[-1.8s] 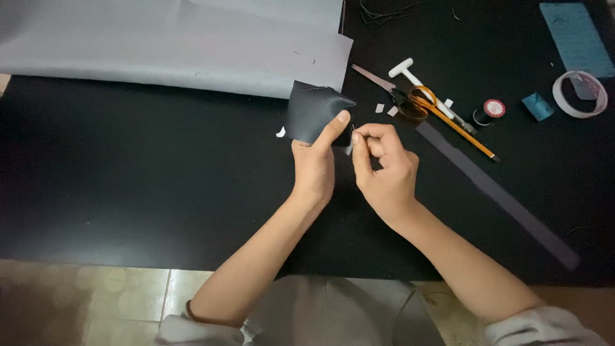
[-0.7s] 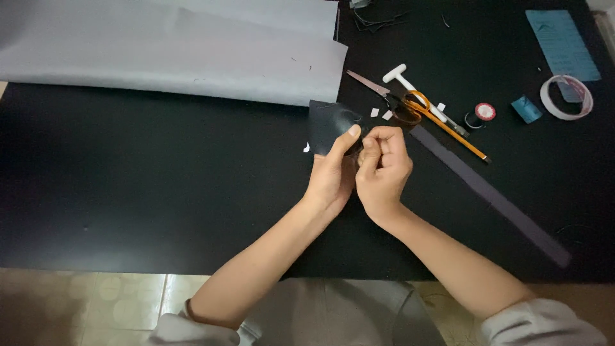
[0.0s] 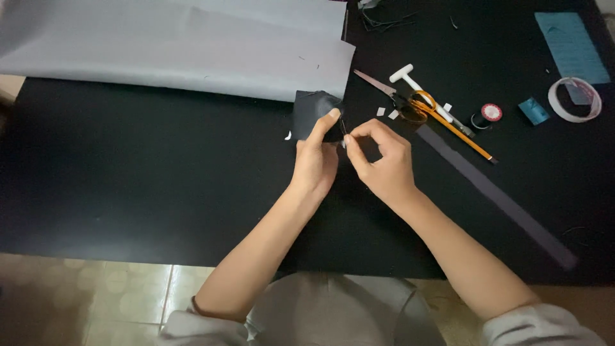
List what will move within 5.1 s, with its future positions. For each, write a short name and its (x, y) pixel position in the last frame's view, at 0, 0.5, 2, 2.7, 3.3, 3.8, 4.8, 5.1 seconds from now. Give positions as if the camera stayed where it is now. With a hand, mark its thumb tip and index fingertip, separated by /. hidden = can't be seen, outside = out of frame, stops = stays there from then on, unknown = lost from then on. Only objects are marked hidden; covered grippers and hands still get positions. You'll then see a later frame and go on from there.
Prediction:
black leather pouch piece: (315, 113) (323, 116) (335, 120) (308, 103) (303, 105) (321, 114) stops
sewing needle with black thread: (344, 128) (349, 132) hidden hidden hidden (356, 119) stops
left hand: (339, 109)/(325, 110) (344, 104)/(313, 125) (363, 134)/(354, 123) (340, 111)/(312, 136) (337, 92)/(308, 84) (348, 118)/(341, 123) (354, 120)/(343, 109) (356, 123)/(346, 114)
right hand: (347, 136)/(348, 140) (357, 136)/(353, 146) (401, 110)/(396, 117) (473, 77)/(468, 84) (461, 81)/(467, 72) (360, 132)/(357, 125) stops

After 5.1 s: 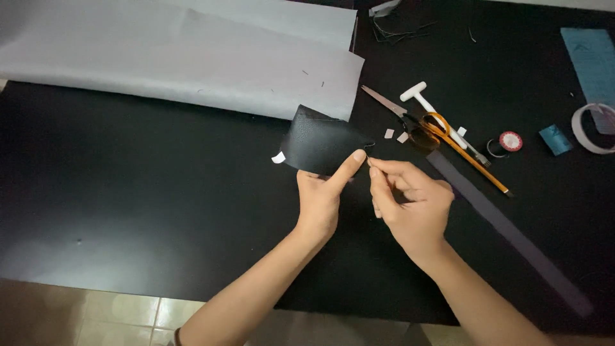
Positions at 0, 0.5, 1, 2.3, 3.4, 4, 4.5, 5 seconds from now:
left hand: (363, 156)/(351, 143) (374, 160)/(359, 139) (371, 159)/(357, 137) (369, 151)/(359, 156) (368, 161)/(356, 145) (358, 155)/(352, 152) (360, 152)/(349, 144) (360, 152)/(353, 149)
right hand: (372, 169)/(368, 160) (377, 170)/(365, 163) (377, 165)/(368, 162) (373, 168)/(372, 152) (372, 171)/(359, 172) (365, 166)/(354, 164) (359, 170)/(347, 170) (365, 167)/(354, 168)

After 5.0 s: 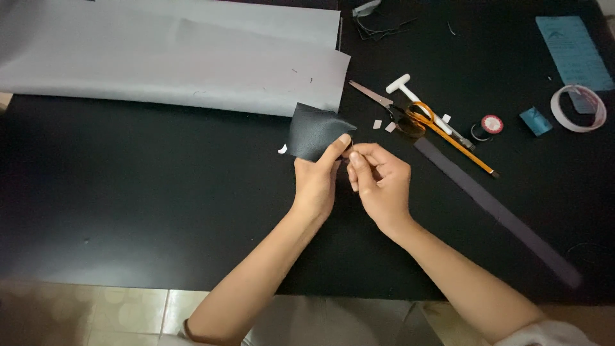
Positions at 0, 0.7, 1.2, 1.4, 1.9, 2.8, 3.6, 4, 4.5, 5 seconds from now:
black leather pouch piece: (318, 132) (324, 134) (319, 132) (311, 128) (321, 132) (319, 127) (319, 125) (320, 125) (309, 123) (316, 132)
left hand: (348, 139)/(342, 137) (351, 139)/(342, 144) (348, 136)/(340, 141) (339, 131)/(330, 137) (341, 135)/(340, 141) (356, 143)/(339, 126) (345, 140)/(333, 124) (346, 142)/(331, 124) (340, 131)/(326, 120) (340, 137)/(331, 128)
right hand: (354, 152)/(343, 155) (361, 148)/(350, 153) (355, 147)/(347, 154) (346, 153)/(338, 152) (358, 149)/(347, 154) (356, 151)/(354, 147) (354, 150)/(353, 150) (355, 148)/(352, 149) (350, 146)/(348, 149) (355, 148)/(354, 154)

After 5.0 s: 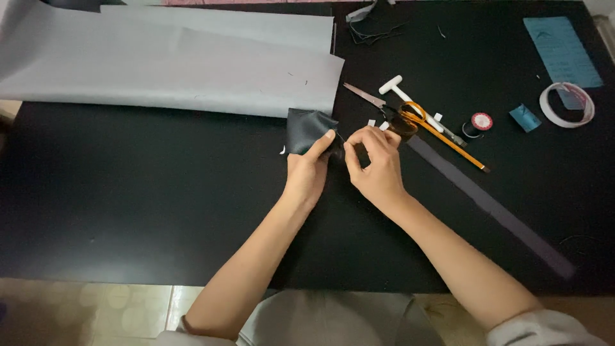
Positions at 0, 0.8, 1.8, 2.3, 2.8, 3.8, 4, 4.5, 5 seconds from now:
black leather pouch piece: (311, 131) (309, 124) (306, 124) (317, 123) (328, 127) (338, 122) (334, 121) (328, 123) (319, 122)
sewing needle with black thread: (342, 139) (340, 136) (346, 133) (355, 131) (354, 138) stops
left hand: (334, 135)/(326, 127) (336, 131)/(329, 122) (342, 137)/(328, 126) (349, 143)/(329, 123) (348, 140)/(333, 121) (354, 143)/(340, 125) (351, 145)/(334, 126) (352, 144)/(336, 118) (344, 142)/(324, 146)
right hand: (348, 144)/(347, 150) (343, 138)/(344, 143) (351, 132)/(351, 134) (357, 132)/(358, 138) (358, 135)/(356, 140) (369, 131)/(366, 138) (370, 127)/(367, 133) (371, 127)/(370, 129) (426, 95)/(426, 100)

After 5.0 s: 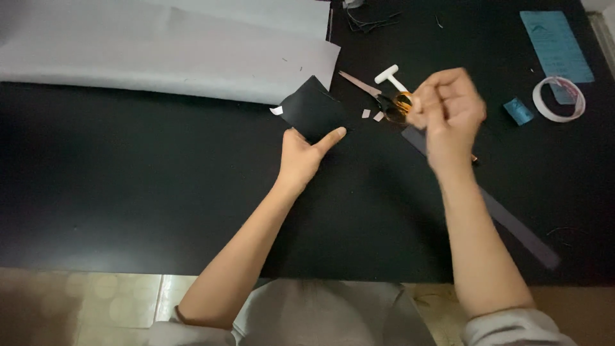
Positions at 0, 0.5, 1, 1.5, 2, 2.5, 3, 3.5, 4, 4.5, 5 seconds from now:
black leather pouch piece: (312, 110) (309, 111) (311, 114) (312, 113) (314, 116) (318, 126) (304, 115) (309, 119) (314, 119) (314, 118) (320, 119)
sewing needle with black thread: (352, 124) (348, 122) (344, 120) (339, 125) (340, 125) (342, 128) (331, 133) stops
left hand: (338, 130)/(317, 134) (332, 120)/(327, 117) (333, 116)/(330, 114) (336, 120)/(332, 112) (337, 122)/(335, 111) (340, 136)/(341, 130) (327, 121)/(328, 128) (329, 125)/(326, 132) (323, 128)/(332, 122) (323, 123)/(328, 127) (326, 126)/(328, 132)
right hand: (422, 83)/(422, 88) (447, 77)/(449, 78) (348, 129)/(346, 122) (343, 132)/(341, 129) (344, 132)/(340, 130) (349, 130)/(345, 132) (334, 142)/(329, 144) (336, 142)/(331, 146) (337, 140)/(331, 141) (339, 138)/(330, 138) (343, 139)/(335, 142)

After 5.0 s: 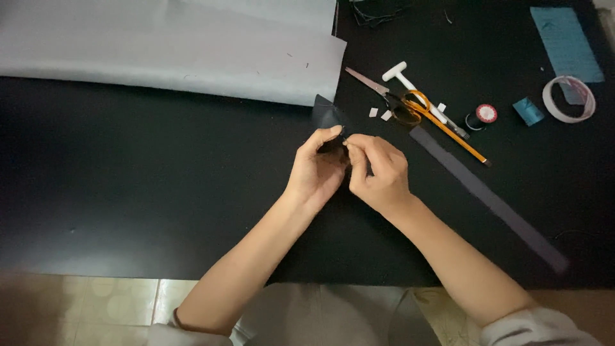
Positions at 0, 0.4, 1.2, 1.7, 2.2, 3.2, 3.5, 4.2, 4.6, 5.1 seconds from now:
black leather pouch piece: (330, 120) (327, 118) (328, 119) (338, 124) (315, 114) (275, 100) (299, 102) (326, 114) stops
sewing needle with black thread: (344, 137) (343, 134) (345, 137) (347, 142) (338, 134) hidden hidden (361, 141) (360, 143) hidden
left hand: (336, 127)/(338, 134) (335, 125)/(337, 128) (337, 127)/(334, 134) (341, 132)/(339, 138) (327, 119)/(333, 124) (312, 103)/(297, 100) (334, 119)/(310, 126) (353, 142)/(338, 135) (357, 142)/(344, 140) (356, 139)/(343, 140)
right hand: (354, 142)/(346, 144) (350, 141)/(343, 140) (352, 140)/(345, 140) (357, 141)/(349, 148) (345, 138)/(344, 147) (363, 134)/(343, 113) (380, 116)/(375, 105) (369, 127)/(368, 140) (359, 127)/(363, 141) (404, 105)/(405, 121)

